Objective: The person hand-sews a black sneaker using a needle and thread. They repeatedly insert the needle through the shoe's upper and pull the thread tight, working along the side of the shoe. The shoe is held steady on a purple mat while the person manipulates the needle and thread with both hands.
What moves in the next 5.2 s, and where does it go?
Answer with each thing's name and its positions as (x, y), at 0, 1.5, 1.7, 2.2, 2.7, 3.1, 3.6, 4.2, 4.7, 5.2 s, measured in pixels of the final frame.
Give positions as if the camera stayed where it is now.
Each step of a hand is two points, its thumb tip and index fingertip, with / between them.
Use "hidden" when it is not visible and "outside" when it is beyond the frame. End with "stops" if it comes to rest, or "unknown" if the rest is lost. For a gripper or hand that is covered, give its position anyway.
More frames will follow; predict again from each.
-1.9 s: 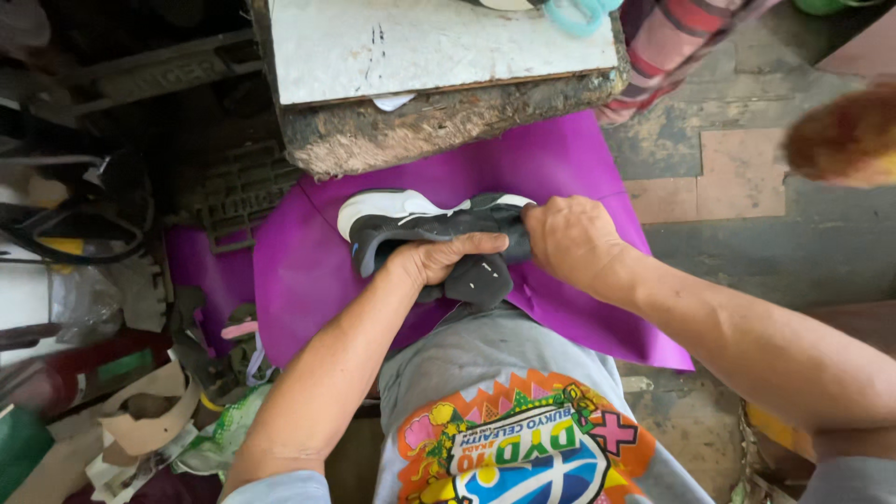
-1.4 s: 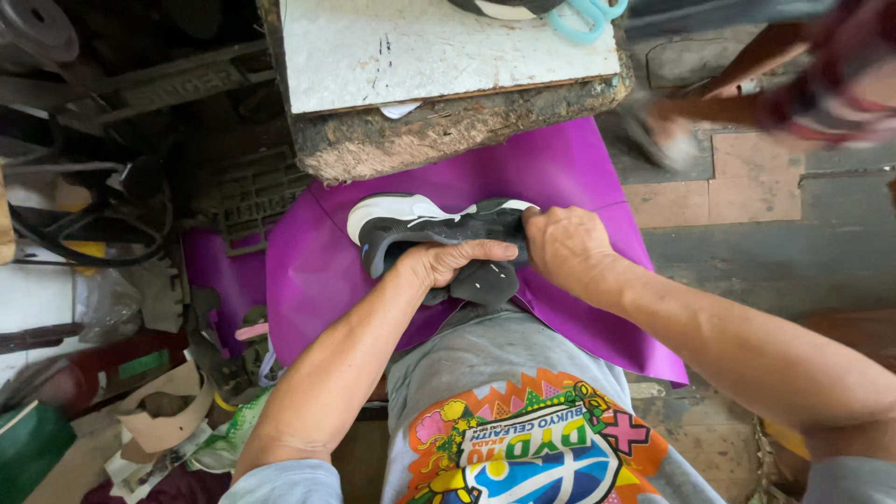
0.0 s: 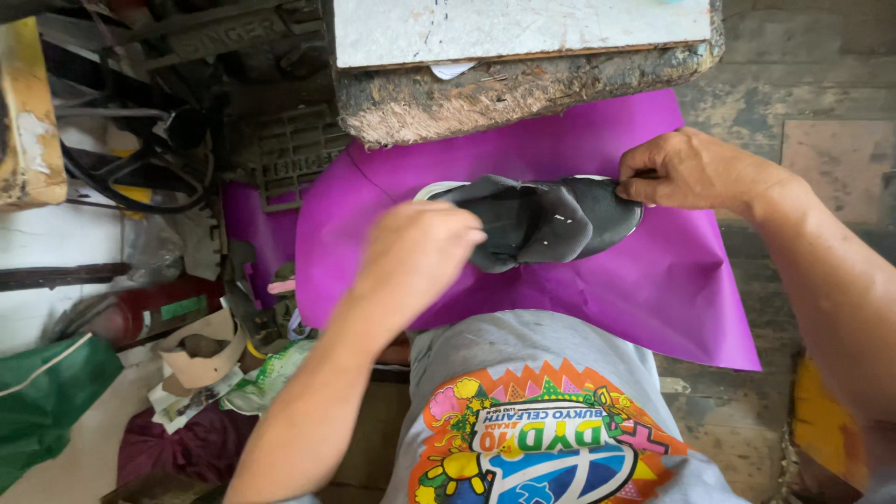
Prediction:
black sneaker with white sole: (529, 221) (540, 232) (541, 237) (545, 236) (544, 238) (543, 241) (542, 243) (537, 243) stops
sewing awl needle: (626, 179) (630, 193) (634, 200) (641, 200) (642, 199) (645, 203) (643, 209) hidden hidden hidden
black thread: (372, 182) (382, 193) (382, 195) (384, 195) (384, 195) (384, 198) (384, 197) (385, 195) (388, 195) (671, 187)
left hand: (474, 233)/(474, 240) (563, 233)/(558, 242) (549, 251)/(550, 259) (546, 262)/(548, 262) (541, 255)/(544, 264) (543, 271)/(538, 271) (539, 265)/(525, 273) (532, 254)/(527, 253) (536, 254)/(530, 257) (536, 253)/(534, 256)
right hand: (629, 191)/(630, 199) (629, 210)/(628, 208) (630, 217)/(633, 220) (630, 217)/(630, 223) (636, 219)/(638, 227) (635, 224)/(641, 231) (634, 227)/(643, 234) (646, 238)/(644, 238) (619, 230)/(622, 231) (635, 230)/(633, 227)

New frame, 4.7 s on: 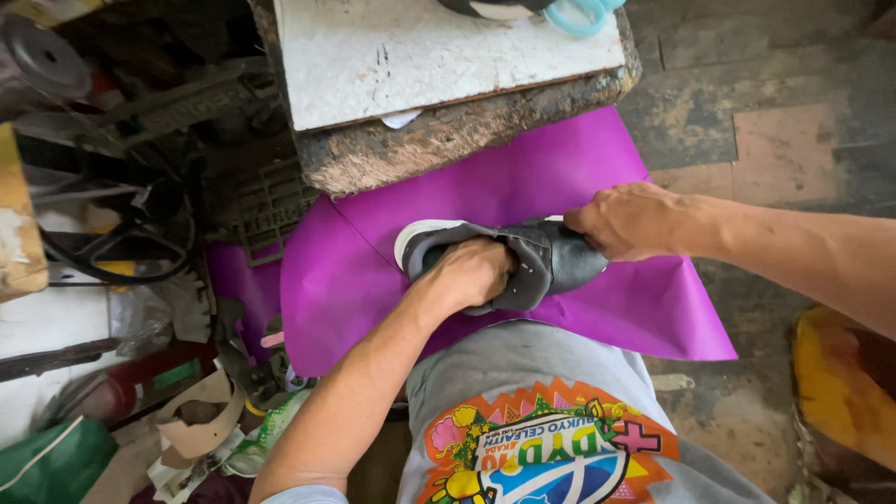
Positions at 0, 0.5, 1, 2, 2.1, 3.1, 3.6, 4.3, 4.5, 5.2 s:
black sneaker with white sole: (507, 262) (503, 262) (514, 253) (522, 249) (516, 248) (512, 254) stops
sewing awl needle: hidden hidden (864, 147) (653, 251) (646, 245) (709, 233) (678, 220) (624, 198) (626, 206) (607, 227)
black thread: (364, 235) (615, 192) (707, 171) (643, 187) (645, 184) (651, 226) (710, 197) (355, 289) (346, 288) (357, 256)
left hand: (511, 273)/(507, 276) (510, 272)/(511, 275) (492, 262)/(503, 259) (447, 274)/(469, 273) (503, 263)/(512, 241) (355, 294)/(362, 280) (405, 286)/(413, 264) (481, 265)/(466, 281) (460, 269)/(453, 285) (493, 255)/(497, 262)
right hand: (585, 239)/(589, 239) (598, 238)/(596, 235) (865, 105)/(864, 124) (622, 263)/(632, 236) (627, 257)/(627, 233) (708, 246)/(690, 237) (849, 194)/(828, 168) (604, 182)/(598, 196) (601, 186)/(597, 202) (578, 250)/(611, 233)

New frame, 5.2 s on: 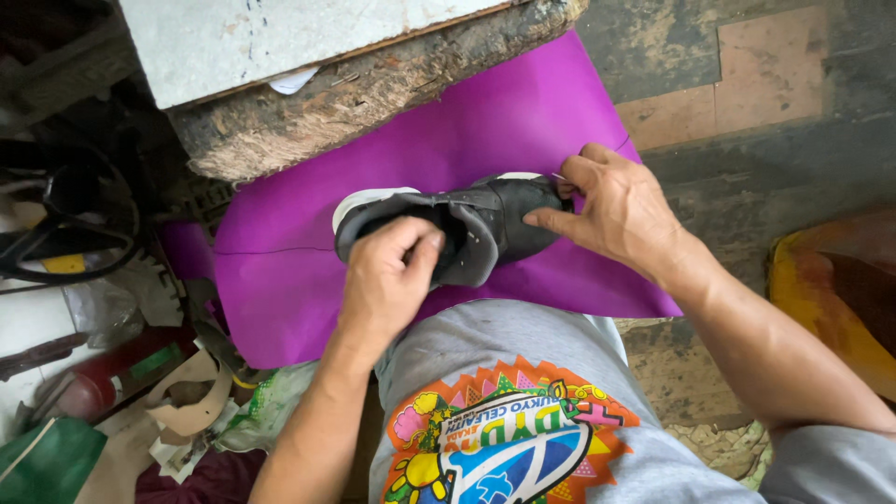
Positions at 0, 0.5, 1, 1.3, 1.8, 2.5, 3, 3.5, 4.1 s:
black sneaker with white sole: (455, 228) (453, 228) (452, 231) (447, 232) (441, 231) (455, 232) (462, 230) (434, 246) (434, 244)
sewing awl needle: (566, 188) (563, 188) (555, 196) (557, 195) (544, 184) (650, 175) (600, 196) (614, 191) (584, 207)
black thread: (277, 252) (275, 251) (274, 251) (274, 244) (269, 239) (597, 180) (270, 275) stops
left hand: (435, 235)/(440, 242) (441, 233)/(426, 250) (453, 245)/(430, 258) (455, 249)/(420, 265) (445, 261)/(404, 290) (386, 252)/(399, 240) (505, 227)/(521, 223) (462, 249)/(481, 245) (474, 241)/(485, 239)
right hand: (535, 216)/(571, 194) (528, 216)/(568, 195) (523, 227)/(564, 201) (518, 221)/(566, 197) (510, 214)/(556, 193) (642, 144)/(640, 175) (568, 223)/(567, 186) (578, 204)/(577, 186) (575, 213)/(564, 198)

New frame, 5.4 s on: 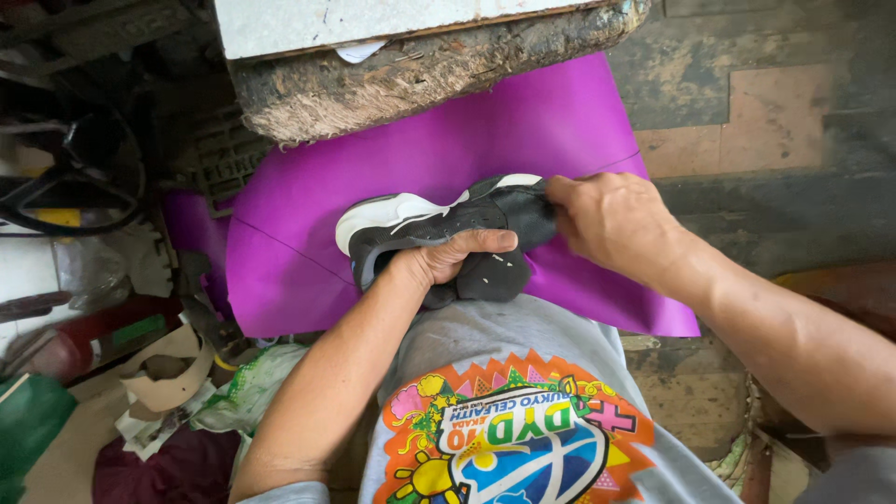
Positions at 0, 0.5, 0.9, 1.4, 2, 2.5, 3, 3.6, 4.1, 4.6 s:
black sneaker with white sole: (451, 232) (442, 231) (436, 232) (462, 221) (462, 216) (465, 217) (477, 214) (475, 213) (482, 220) (478, 223)
sewing awl needle: (552, 199) (559, 184) (565, 172) (573, 156) (567, 157) (570, 157) (568, 158) (574, 160) (581, 163) (581, 168)
black thread: (291, 248) (291, 248) (291, 248) (291, 248) (286, 221) (281, 226) (285, 171) (303, 205) (308, 209) (302, 202)
left hand: (514, 238)/(525, 225) (515, 233)/(525, 224) (520, 233)/(529, 213) (518, 188)/(541, 210) (419, 240)/(427, 237) (314, 289)/(317, 298) (392, 228)/(414, 230) (498, 192)/(507, 201) (501, 227)/(513, 225) (512, 224)/(509, 224)
right hand: (563, 214)/(563, 209) (547, 198)/(536, 193) (540, 200)/(534, 188) (567, 177)/(567, 182) (565, 173)/(560, 175) (569, 173)/(561, 173) (560, 175)/(559, 172) (565, 182)/(567, 175) (570, 185)/(580, 188) (575, 193)/(576, 191)

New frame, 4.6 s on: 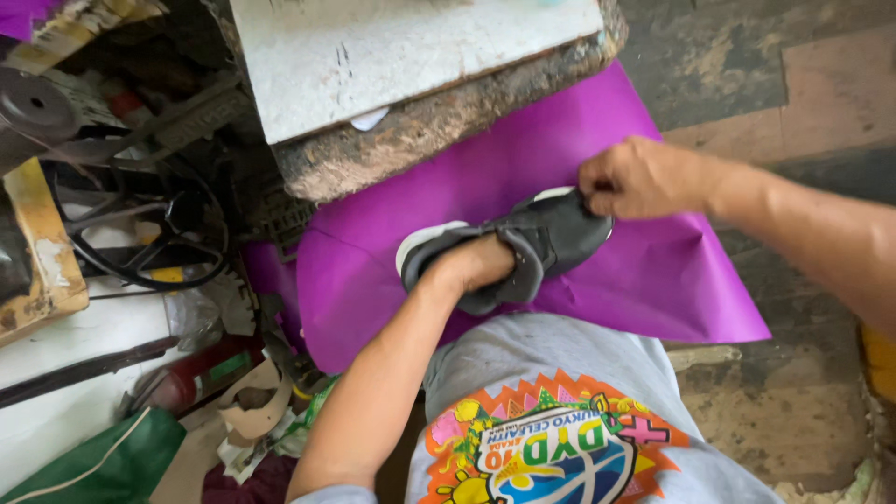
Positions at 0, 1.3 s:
sewing awl needle: (599, 185) (649, 181)
black thread: (350, 246) (595, 187)
left hand: (541, 245)/(541, 245) (499, 265)/(507, 264)
right hand: (596, 210)/(598, 207) (627, 177)/(624, 184)

